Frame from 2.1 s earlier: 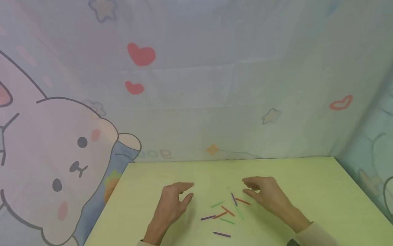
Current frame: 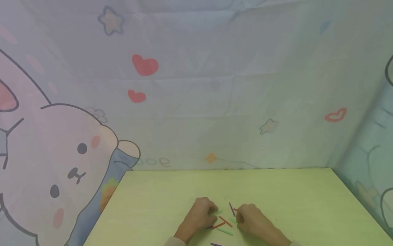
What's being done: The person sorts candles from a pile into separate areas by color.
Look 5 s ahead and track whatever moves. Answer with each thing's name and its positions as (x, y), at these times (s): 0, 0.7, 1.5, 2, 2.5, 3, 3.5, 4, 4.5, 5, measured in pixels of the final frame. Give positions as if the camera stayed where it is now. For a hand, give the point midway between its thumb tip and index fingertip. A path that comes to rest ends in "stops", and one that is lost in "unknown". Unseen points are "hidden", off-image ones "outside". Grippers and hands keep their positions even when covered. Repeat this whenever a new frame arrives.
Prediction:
green candle: (217, 213) (218, 212) (197, 194) hidden hidden hidden (148, 200) (148, 202) stops
left hand: (214, 208) (212, 206) (195, 192) (179, 186) (161, 183) (150, 187) (148, 194) (148, 199) stops

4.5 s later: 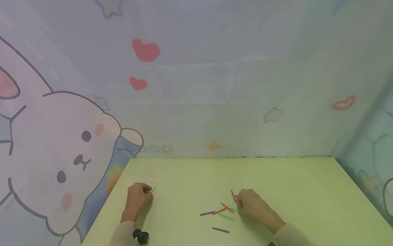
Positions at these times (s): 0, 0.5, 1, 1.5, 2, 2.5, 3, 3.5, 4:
green candle: (234, 210) (234, 210) (234, 210) (234, 210) (234, 210) (234, 211) (234, 211) (234, 211) (226, 190)
left hand: (152, 187) (152, 187) (186, 182) (224, 209) (227, 214) (227, 215) (227, 214) (225, 215) (221, 218)
right hand: (238, 204) (237, 204) (237, 205) (238, 204) (236, 204) (237, 204) (236, 204) (236, 205) (228, 186)

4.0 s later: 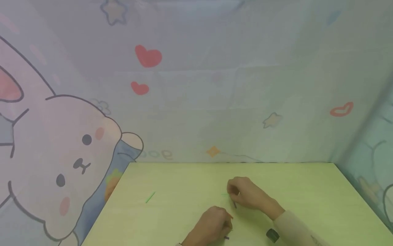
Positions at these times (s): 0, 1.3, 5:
green candle: (226, 195) hidden (155, 200)
left hand: (221, 223) (221, 233) (226, 243)
right hand: (228, 191) (193, 173) (183, 169)

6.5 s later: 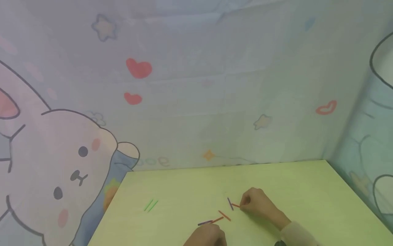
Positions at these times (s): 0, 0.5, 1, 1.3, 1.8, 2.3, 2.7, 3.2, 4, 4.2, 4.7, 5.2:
green candle: hidden (199, 210) hidden hidden hidden hidden (153, 202) (154, 203) stops
red candle: (238, 206) (238, 206) (237, 205) (237, 205) (238, 205) (237, 205) (238, 206) (238, 206) (238, 205) (237, 205) (237, 205) (237, 197)
left hand: (219, 241) (197, 207) (175, 191) (164, 189) (155, 192) (154, 196) (155, 196) (156, 195) (206, 202) (215, 212) (217, 215) (216, 215)

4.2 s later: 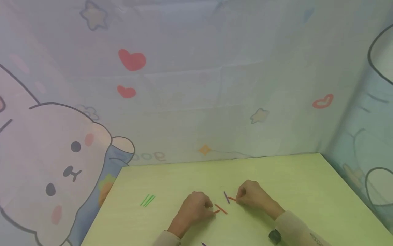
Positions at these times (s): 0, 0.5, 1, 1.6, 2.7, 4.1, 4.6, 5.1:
red candle: (233, 199) (233, 199) (233, 192) (220, 174) stops
red candle: (221, 209) (221, 209) (221, 209) (221, 209) (221, 209) (218, 206) (229, 207) (233, 208)
right hand: (234, 197) (234, 197) (234, 189) (221, 171) (216, 172) (223, 204) (232, 206) (236, 206)

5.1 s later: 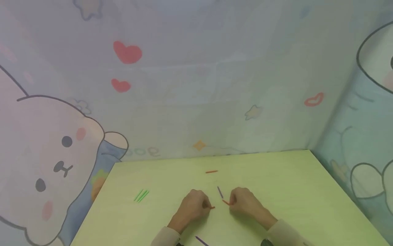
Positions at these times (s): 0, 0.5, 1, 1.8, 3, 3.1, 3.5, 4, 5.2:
red candle: (211, 208) (209, 183) (213, 172) stops
red candle: (227, 203) (227, 205) (227, 204) (227, 205) (228, 204) (228, 205) (227, 205) (227, 204) (229, 192)
left hand: (207, 203) (207, 181) (211, 168) (210, 167) (211, 169) (210, 170) (204, 168) (197, 192) (196, 201)
right hand: (230, 201) (230, 201) (231, 202) (231, 202) (231, 203) (231, 203) (231, 202) (229, 202) (231, 190)

